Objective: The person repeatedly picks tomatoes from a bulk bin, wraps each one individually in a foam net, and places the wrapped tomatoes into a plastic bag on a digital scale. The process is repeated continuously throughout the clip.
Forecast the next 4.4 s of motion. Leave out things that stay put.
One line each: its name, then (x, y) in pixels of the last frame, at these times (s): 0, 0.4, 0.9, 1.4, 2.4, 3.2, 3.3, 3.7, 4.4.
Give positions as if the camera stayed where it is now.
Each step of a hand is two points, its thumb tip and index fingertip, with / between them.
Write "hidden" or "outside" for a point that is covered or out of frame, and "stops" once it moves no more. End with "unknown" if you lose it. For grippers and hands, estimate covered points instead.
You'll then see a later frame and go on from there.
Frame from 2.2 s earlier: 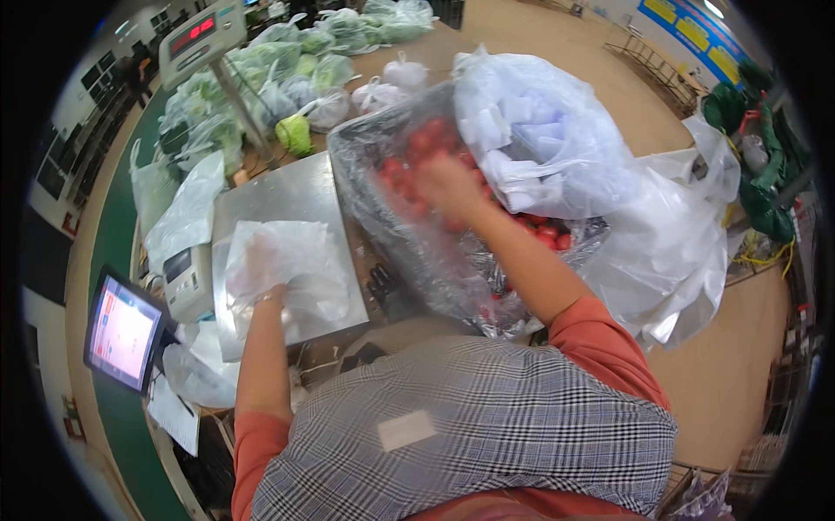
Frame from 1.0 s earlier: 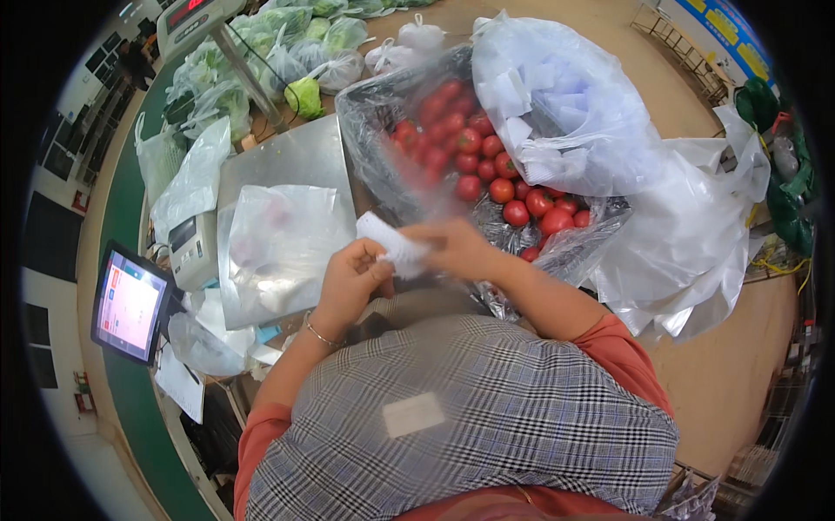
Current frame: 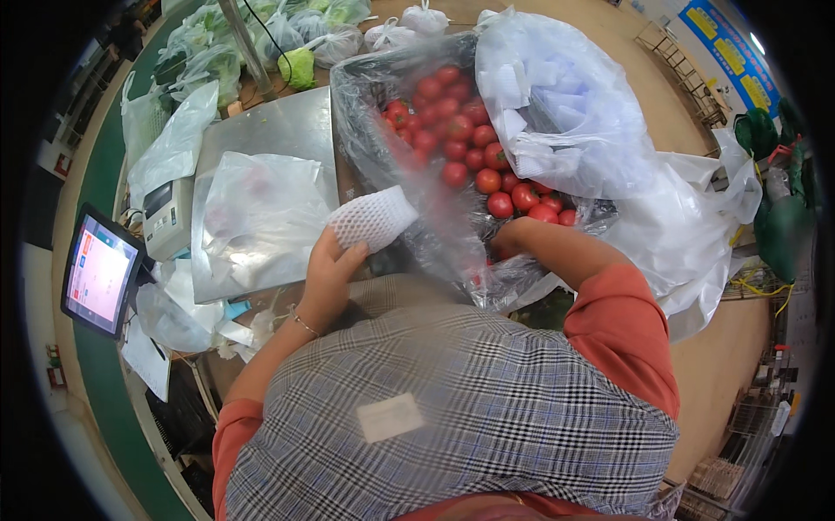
white foam net: (373, 218) (377, 230) (371, 251) (271, 268) hidden hidden hidden hidden hidden
red tomato: hidden (448, 186) (362, 281) (268, 262) hidden hidden hidden hidden hidden
white foam net: hidden hidden hidden hidden hidden (407, 238) (397, 238) (411, 294) (339, 242)
left hand: (361, 240)/(363, 213) (375, 247)/(371, 218) (363, 307)/(365, 238) (278, 274)/(263, 251) (293, 232)/(290, 227) (408, 266)/(405, 248) (406, 266)/(401, 251) (394, 321)/(389, 308) (347, 266)/(354, 237)
right hand: (512, 264)/(499, 253) (463, 213)/(446, 165) (384, 254)/(351, 215) (321, 220)/(321, 203) (514, 133)/(515, 129) (421, 233)/(432, 230) (411, 244)/(422, 238) (450, 222)/(441, 206) (367, 266)/(338, 221)

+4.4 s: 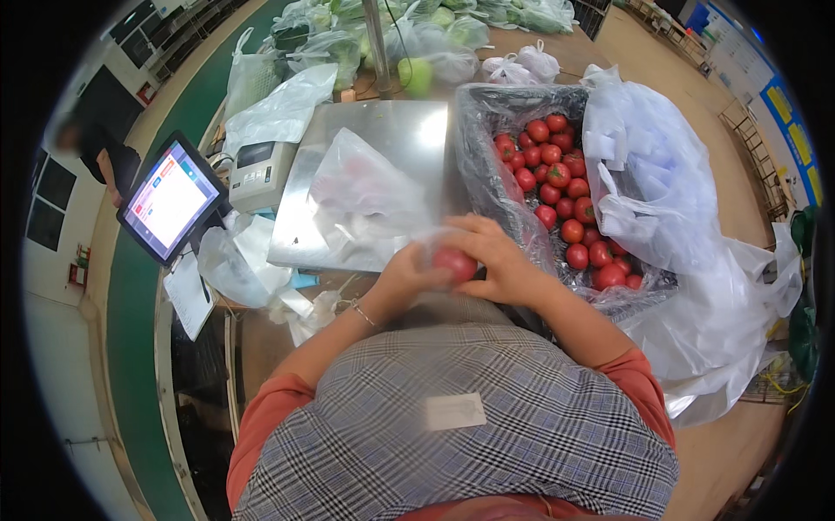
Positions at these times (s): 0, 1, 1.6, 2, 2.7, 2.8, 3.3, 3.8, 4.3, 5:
translucent plastic bag: (365, 193) (374, 185) (362, 173) (376, 179) (362, 178) stops
white foam net: (441, 247) (396, 182) (393, 171) (364, 163) (361, 156) stops
red tomato: (453, 264) (393, 184) (387, 170) (360, 160) stops
white foam net: hidden hidden hidden hidden (615, 218) (618, 201) (495, 242) (503, 243) (500, 299) (470, 230)
white foam net: hidden hidden hidden hidden (594, 206) (589, 193) (560, 209) stops
left hand: (447, 271)/(454, 248) (392, 193)/(393, 163) (395, 182)/(396, 158) (365, 163)/(356, 159) (456, 247)/(464, 235) (468, 253)/(475, 246) (491, 246)/(488, 261) (507, 287)/(508, 273) (482, 306)/(483, 301) (483, 275)/(489, 235)
right hand: (464, 276)/(450, 229) (431, 230)/(423, 222) (414, 204)/(408, 194) (447, 206)/(445, 204) (621, 219)/(623, 216) (632, 202)/(637, 201) (494, 274)/(510, 261) (492, 264)/(504, 265) (583, 266)/(600, 251) (495, 295)/(498, 233)

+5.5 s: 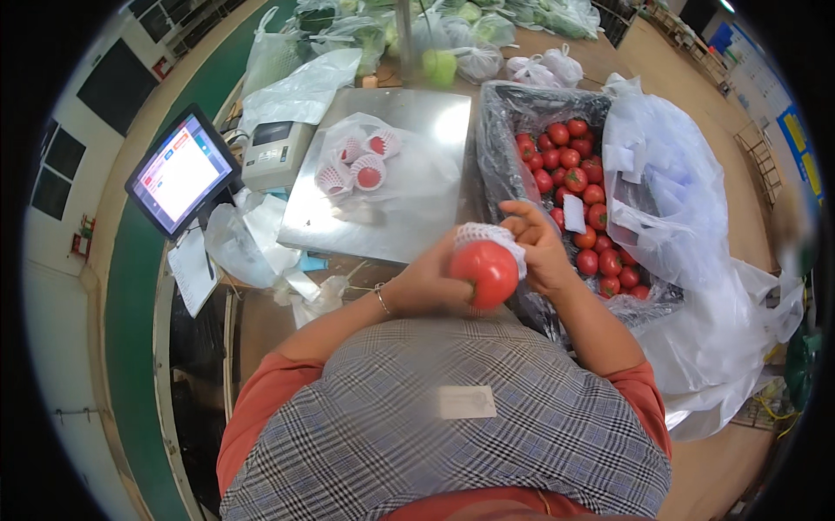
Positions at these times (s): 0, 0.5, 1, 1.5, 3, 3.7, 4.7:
translucent plastic bag: (381, 167) (381, 167) (377, 164) (376, 164) (376, 164) (376, 164) (366, 158)
white foam net: (493, 242) (366, 188) (380, 172) (393, 157) stops
red tomato: (484, 274) (368, 196) (384, 177) (399, 160) stops
white foam net: (574, 214) (574, 214) (574, 214) (577, 209) (498, 267) (499, 265) (377, 135)
red tomato: hidden hidden hidden hidden hidden (480, 281) (366, 141)
left hand: (469, 293)/(486, 237) (379, 202)/(358, 177) (409, 172)/(399, 143) (446, 237)/(449, 223) (483, 267)/(494, 260) (470, 298)/(483, 254) (378, 152)/(366, 122)
right hand: (505, 248)/(501, 206) (448, 165)/(458, 147) (432, 210)/(433, 208) (579, 224)/(583, 219) (600, 261)/(600, 253) (515, 236)/(506, 200) (416, 164)/(421, 155)

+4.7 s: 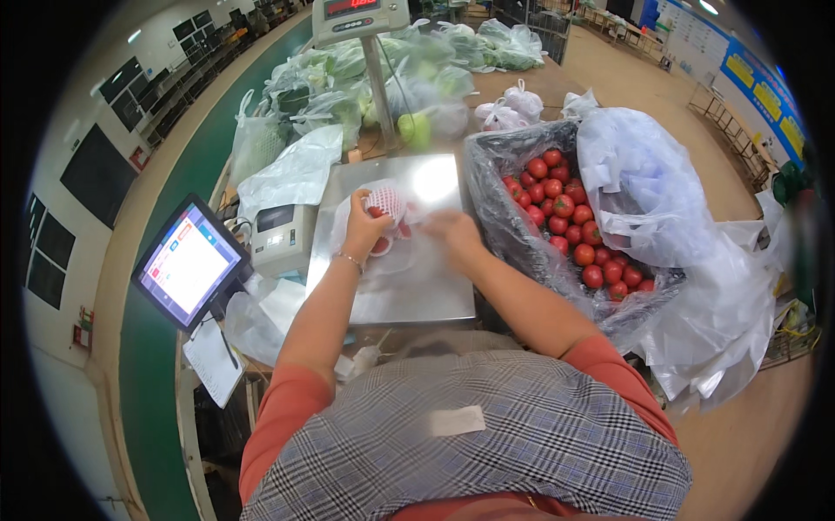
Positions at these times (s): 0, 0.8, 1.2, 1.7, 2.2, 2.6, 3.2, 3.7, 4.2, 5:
translucent plastic bag: (381, 228) (378, 231) (373, 230) (375, 221) (354, 265) (378, 292) (388, 296) (393, 297) (400, 278) (458, 91)
red tomato: (406, 225) (406, 225) (406, 225) (406, 225) (398, 277) (407, 301) (412, 290) (416, 281) (427, 249) hidden
white foam net: (384, 204) (370, 208) (367, 207) (367, 207) hidden hidden hidden hidden hidden hidden
left hand: (389, 220)/(371, 194) (353, 227)/(349, 194) (286, 225)/(266, 214) (362, 246)/(351, 240) (271, 216)/(314, 194) (373, 234)/(388, 245) (367, 310)/(364, 311) (374, 293)/(378, 273) (319, 324)/(319, 316) (296, 375)/(294, 372)
right hand: (427, 226)/(428, 217) (434, 248)/(435, 220) (428, 232)/(442, 199) (396, 245)/(393, 208) (424, 216)/(401, 167) (396, 251)/(377, 180) (402, 240)/(403, 206) (437, 233)/(422, 188) (406, 212)/(384, 187) (439, 130)/(437, 127)

